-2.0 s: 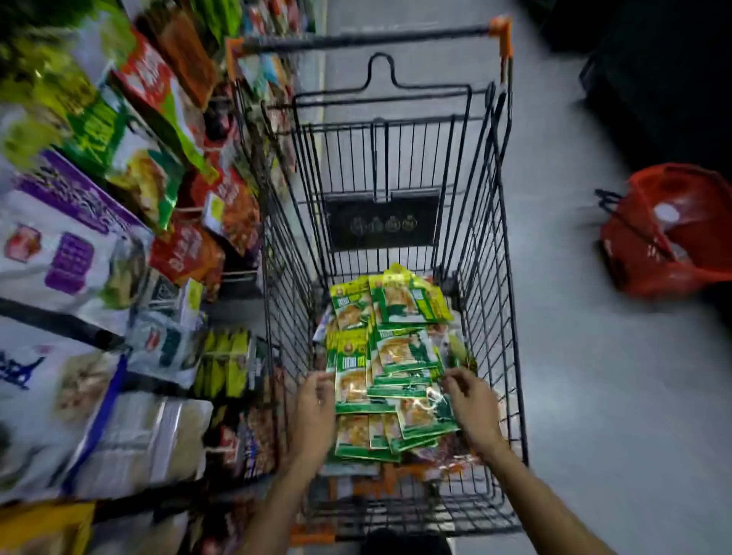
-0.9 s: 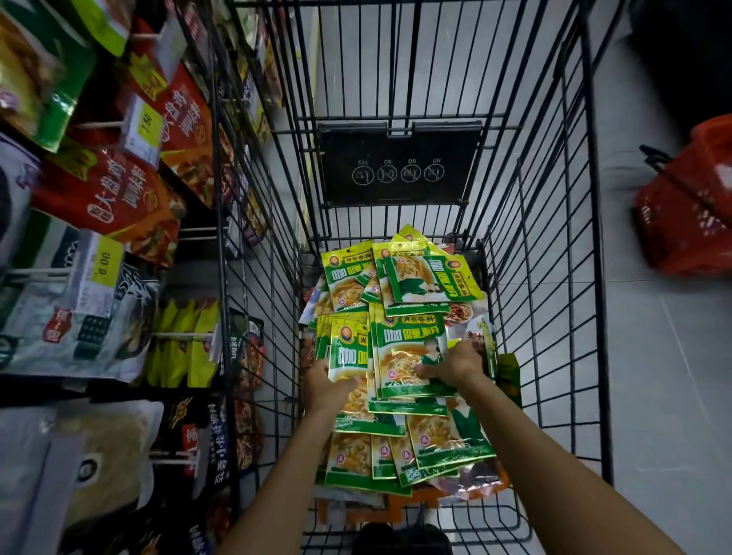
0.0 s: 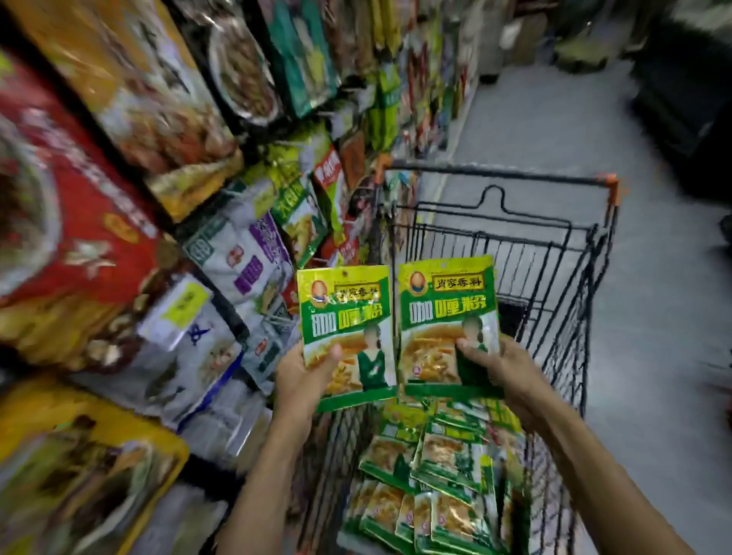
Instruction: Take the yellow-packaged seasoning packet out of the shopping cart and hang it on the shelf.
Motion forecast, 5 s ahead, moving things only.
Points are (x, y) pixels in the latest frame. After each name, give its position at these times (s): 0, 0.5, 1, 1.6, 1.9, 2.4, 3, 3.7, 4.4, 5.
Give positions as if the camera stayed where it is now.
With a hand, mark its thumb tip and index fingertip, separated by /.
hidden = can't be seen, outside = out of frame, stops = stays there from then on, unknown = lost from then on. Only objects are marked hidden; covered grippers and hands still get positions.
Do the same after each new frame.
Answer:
yellow-green curry powder packet: (448, 327) outside hidden hidden hidden hidden hidden hidden hidden hidden
right hand: (455, 342)/(458, 346) outside/(34, 262) unknown

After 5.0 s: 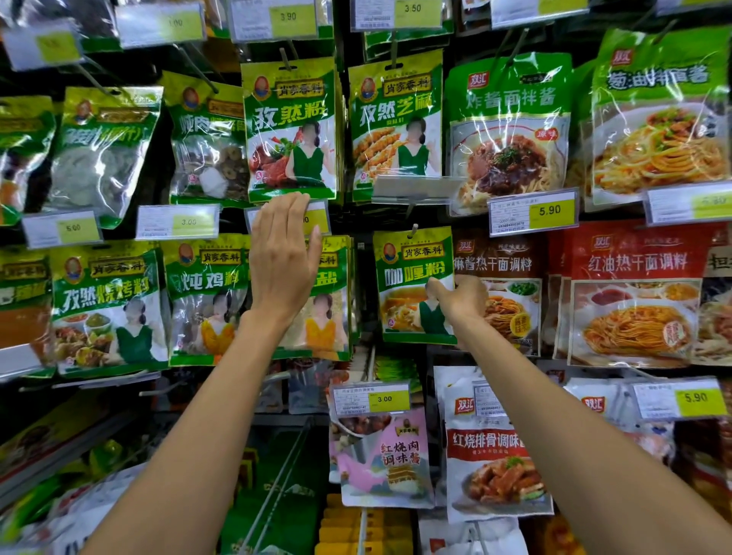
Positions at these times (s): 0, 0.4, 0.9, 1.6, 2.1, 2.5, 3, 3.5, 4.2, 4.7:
yellow-green curry powder packet: hidden hidden hidden outside outside hidden outside outside (421, 304) (421, 289)
yellow-green curry powder packet: hidden hidden hidden outside outside outside outside (678, 438) (274, 307) (298, 289)
left hand: (313, 222)/(301, 197) (399, 294)/(396, 274) outside outside outside outside outside (648, 461)/(651, 450) (277, 330)/(271, 313) (302, 313)/(295, 294)
right hand: (429, 279)/(440, 285) (517, 313)/(508, 309) outside unknown

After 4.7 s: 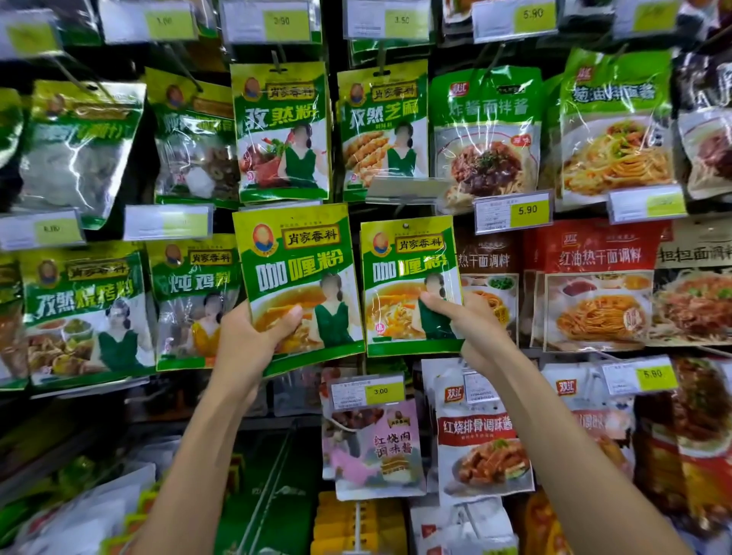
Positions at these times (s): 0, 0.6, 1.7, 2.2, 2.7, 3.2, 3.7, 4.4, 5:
yellow-green curry powder packet: (300, 286) (326, 285) (410, 289) (406, 288) (402, 282) stops
left hand: (301, 310)/(295, 291) (326, 307)/(318, 289) (315, 224)/(304, 193) (315, 222)/(304, 195) (314, 225)/(304, 196) (495, 338)/(498, 330) outside outside outside
right hand: (419, 292)/(423, 300) (407, 285)/(423, 290) (429, 268)/(433, 294) (422, 267)/(423, 282) (415, 266)/(426, 279) (579, 346)/(560, 354) outside outside outside

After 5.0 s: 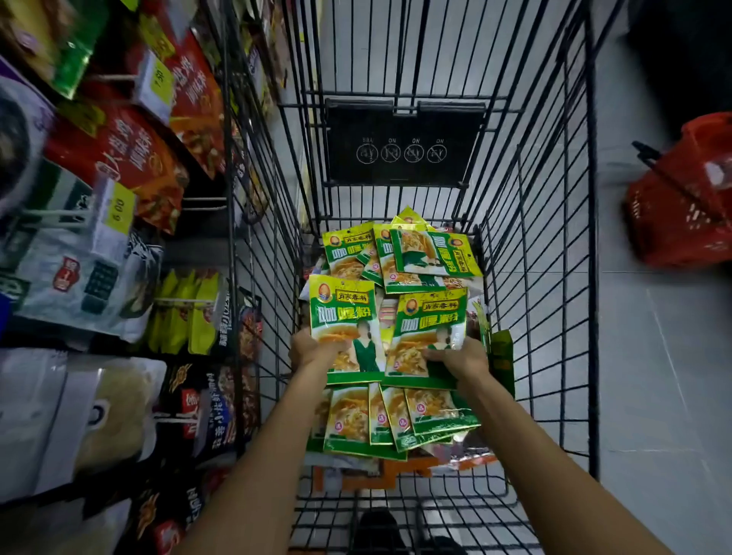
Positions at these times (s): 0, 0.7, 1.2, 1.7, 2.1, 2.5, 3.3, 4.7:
yellow-green curry powder packet: (426, 338) (346, 108) hidden hidden hidden hidden hidden hidden
yellow-green curry powder packet: (344, 328) outside hidden hidden hidden hidden hidden hidden
right hand: (420, 351)/(439, 350) (377, 152)/(391, 172) unknown

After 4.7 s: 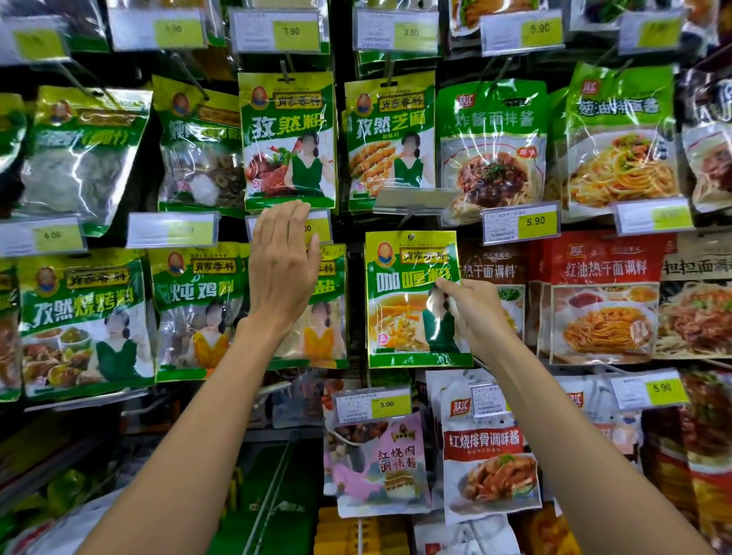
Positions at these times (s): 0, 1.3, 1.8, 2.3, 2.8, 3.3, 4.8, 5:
yellow-green curry powder packet: (415, 299) (399, 289) stops
left hand: (311, 231)/(299, 206) (724, 524)/(726, 531) outside outside outside outside outside outside
right hand: (435, 279)/(432, 303) outside outside unknown

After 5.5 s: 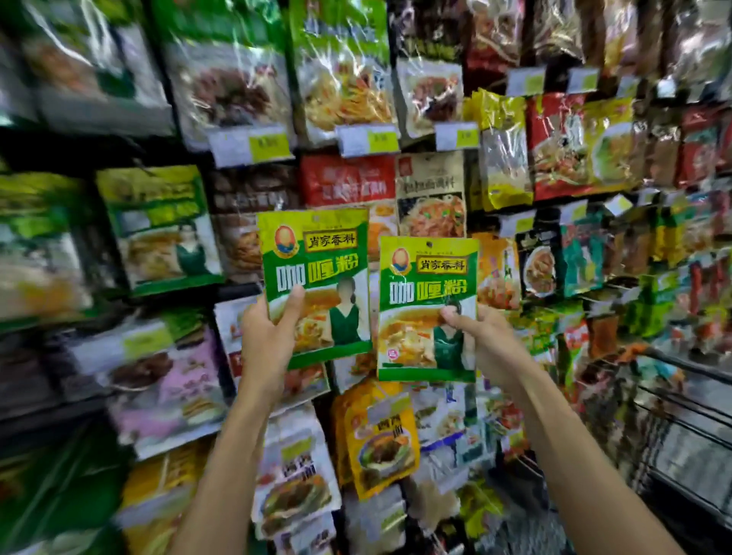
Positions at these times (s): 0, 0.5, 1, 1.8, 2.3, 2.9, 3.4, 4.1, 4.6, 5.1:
yellow-green curry powder packet: (427, 309) (229, 263) (170, 232) (186, 231) hidden hidden hidden hidden hidden hidden
yellow-green curry powder packet: (315, 286) (24, 244) outside (46, 243) (134, 246) (161, 229) (167, 232) (153, 230) hidden hidden
left hand: (299, 285)/(300, 281) outside outside outside/(2, 239) (54, 218)/(65, 231) outside outside (20, 195)/(2, 162) (447, 447)/(451, 460) outside
right hand: (439, 311)/(432, 311) (231, 258)/(234, 256) (178, 221)/(172, 227) (186, 227)/(201, 235) (158, 210)/(171, 248) (179, 199)/(183, 224) (184, 202)/(185, 225) (222, 223)/(227, 226) (518, 470)/(511, 489) outside

